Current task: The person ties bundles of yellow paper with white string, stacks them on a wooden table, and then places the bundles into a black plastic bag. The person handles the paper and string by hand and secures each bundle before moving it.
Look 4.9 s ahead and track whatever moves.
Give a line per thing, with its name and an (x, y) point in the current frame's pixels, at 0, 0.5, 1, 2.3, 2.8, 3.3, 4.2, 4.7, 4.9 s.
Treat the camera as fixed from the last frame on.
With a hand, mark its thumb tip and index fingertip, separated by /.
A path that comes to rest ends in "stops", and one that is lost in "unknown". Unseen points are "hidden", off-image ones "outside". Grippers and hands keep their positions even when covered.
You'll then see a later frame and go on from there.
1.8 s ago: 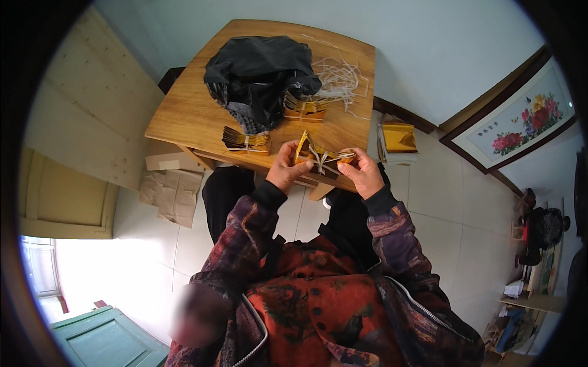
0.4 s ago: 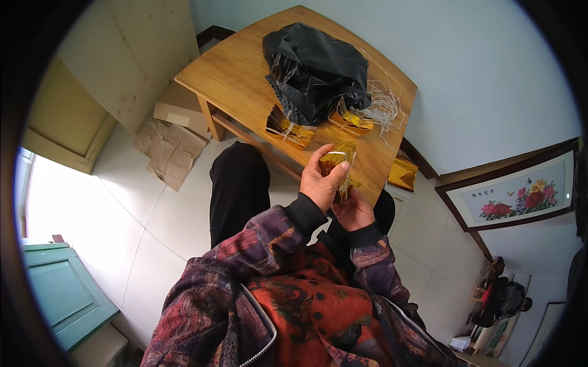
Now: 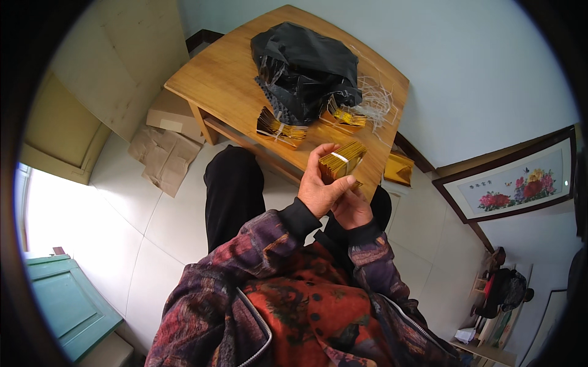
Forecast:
left hand: (349, 174)/(335, 147) (348, 176)/(344, 157) (343, 174)/(343, 151) (341, 168)/(333, 136) (333, 159)/(335, 147) stops
right hand: (350, 190)/(342, 173) (363, 184)/(376, 162) (337, 180)/(343, 152) (365, 165)/(367, 147) (360, 160)/(355, 162) (357, 159)/(352, 156) stops

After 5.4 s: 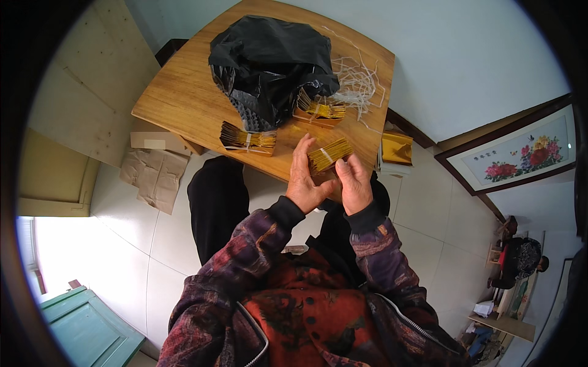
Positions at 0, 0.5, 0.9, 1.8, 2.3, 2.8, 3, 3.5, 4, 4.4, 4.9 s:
tied gold paper bundle: (329, 155) (318, 160) (319, 160) (334, 167) (325, 152) (325, 152) (326, 152) (331, 152) (325, 184) (304, 216) (292, 226)
left hand: (330, 176)/(311, 138) (331, 171)/(318, 155) (329, 171)/(318, 155) (334, 187)/(332, 163) (308, 178)/(301, 150) (322, 191)/(309, 157) (318, 191)/(306, 156) (315, 163)/(313, 139) (303, 177)/(310, 172) (277, 199)/(288, 203) (268, 209)/(278, 212)
right hand: (341, 160)/(333, 156) (314, 177)/(322, 142) (312, 181)/(320, 144) (338, 183)/(341, 166) (332, 160)/(335, 142) (332, 160)/(334, 147) (335, 155)/(337, 135) (345, 160)/(347, 141) (353, 179)/(344, 184) (340, 198)/(325, 214) (325, 206)/(310, 221)

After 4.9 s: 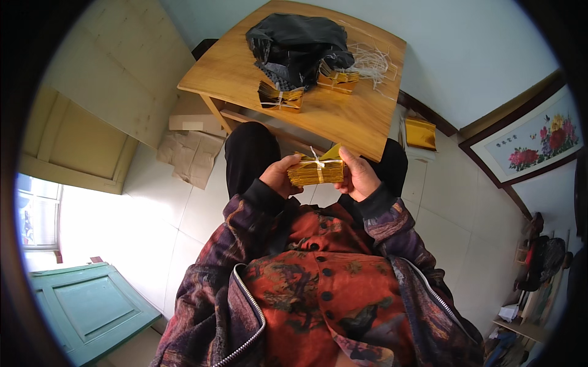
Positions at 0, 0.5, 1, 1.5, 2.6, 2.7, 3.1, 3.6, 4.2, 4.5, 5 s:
tied gold paper bundle: (317, 170) (297, 157) (320, 150) (346, 126) (342, 128) (338, 129) (273, 139) (283, 136) (277, 139) (276, 141) (279, 148)
tied gold paper bundle: (280, 97) (280, 97) (280, 97) (280, 97) (280, 97) (280, 97) (280, 97) (284, 111) (284, 117) (284, 119) (276, 117)
left hand: (295, 155)/(305, 160) (278, 155)/(285, 146) (306, 165)/(307, 144) (332, 131)/(329, 119) (327, 129)/(323, 114) (313, 137)/(312, 122) (271, 146)/(273, 131) (275, 142)/(283, 122) (265, 141)/(282, 119) (263, 145)/(280, 121) (268, 147)/(283, 119)
right hand: (345, 147)/(333, 165) (324, 155)/(317, 148) (343, 160)/(335, 139) (362, 136)/(366, 121) (357, 136)/(353, 128) (350, 139)/(347, 131) (312, 118)/(317, 99) (303, 126)/(304, 117) (304, 147)/(303, 124) (303, 156)/(303, 125) (297, 135)/(298, 126)

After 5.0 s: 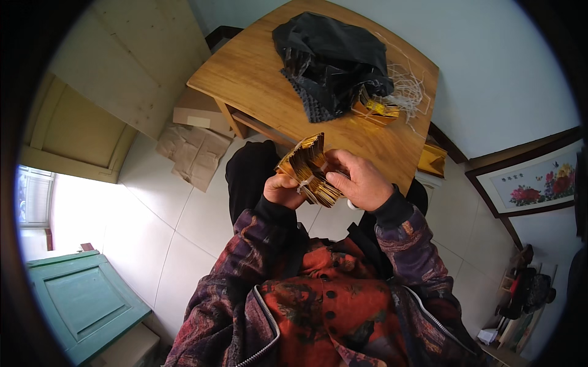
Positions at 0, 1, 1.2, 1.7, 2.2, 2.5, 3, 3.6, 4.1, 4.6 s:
tied gold paper bundle: (304, 185) (356, 154) (376, 166) (395, 108) (337, 55) (365, 41) (347, 69) (339, 73) (338, 70) (330, 60)
tied gold paper bundle: (311, 158) (373, 139) (396, 140) (407, 76) (335, 33) (365, 23) hidden hidden hidden hidden
black plastic bag: (333, 61) (333, 61) (333, 61) (330, 56) (325, 45) (329, 45) (331, 45) (330, 45) (333, 47) (334, 42)
left hand: (292, 183)/(311, 150) (350, 177)/(353, 139) (348, 140)/(336, 91) (295, 46)/(293, 46) (307, 34)/(312, 22) (307, 33)/(311, 13) (301, 31)/(307, 12) (307, 39)/(312, 18) (313, 39)/(317, 21) (302, 29)/(306, 10)
right hand: (327, 176)/(328, 163) (347, 172)/(352, 151) (373, 168)/(371, 154) (388, 112)/(385, 96) (331, 60)/(334, 53) (354, 37)/(359, 40) (346, 52)/(337, 57) (334, 57)/(333, 67) (336, 63)/(351, 64) (328, 76)/(335, 49)

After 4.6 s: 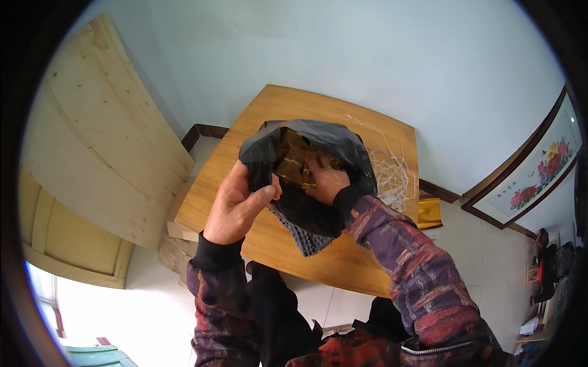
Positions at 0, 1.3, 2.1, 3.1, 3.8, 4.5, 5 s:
tied gold paper bundle: hidden (363, 221) (353, 205) (330, 179) (349, 193) stops
left hand: (274, 189)/(272, 156) (338, 216)/(342, 191) (331, 148)/(334, 145) (333, 146)/(334, 145) (334, 176)/(338, 169) (321, 191)/(325, 182) (265, 178)/(268, 167)
right hand: (310, 191)/(311, 158) (374, 234)/(376, 214) (357, 192)/(354, 197) (333, 165)/(334, 165) (358, 180)/(354, 184) (353, 189)/(352, 197) (375, 197)/(382, 182)

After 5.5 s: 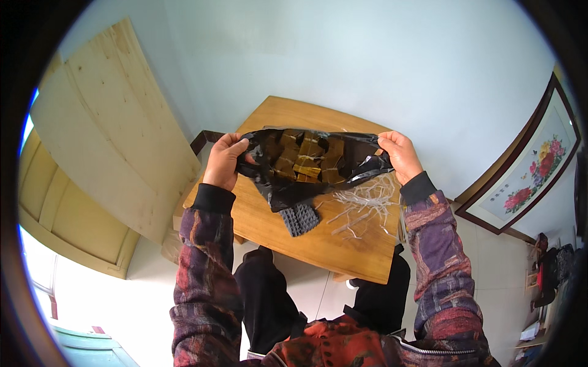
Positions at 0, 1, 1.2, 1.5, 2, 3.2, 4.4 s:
black plastic bag: (311, 165) (293, 159) (273, 150) (253, 152) (254, 148) stops
left hand: (246, 141)/(247, 139) (254, 178)/(247, 135) (254, 185)/(247, 143) (253, 193)/(246, 153) (231, 192)/(221, 153) (232, 190)/(217, 158) (241, 196)/(225, 164)
right hand: (379, 142)/(377, 142) (335, 187)/(344, 182) (334, 190)/(345, 182) (335, 191)/(344, 180) (302, 169)/(305, 163) (309, 194)/(307, 166) (301, 170)/(303, 156)

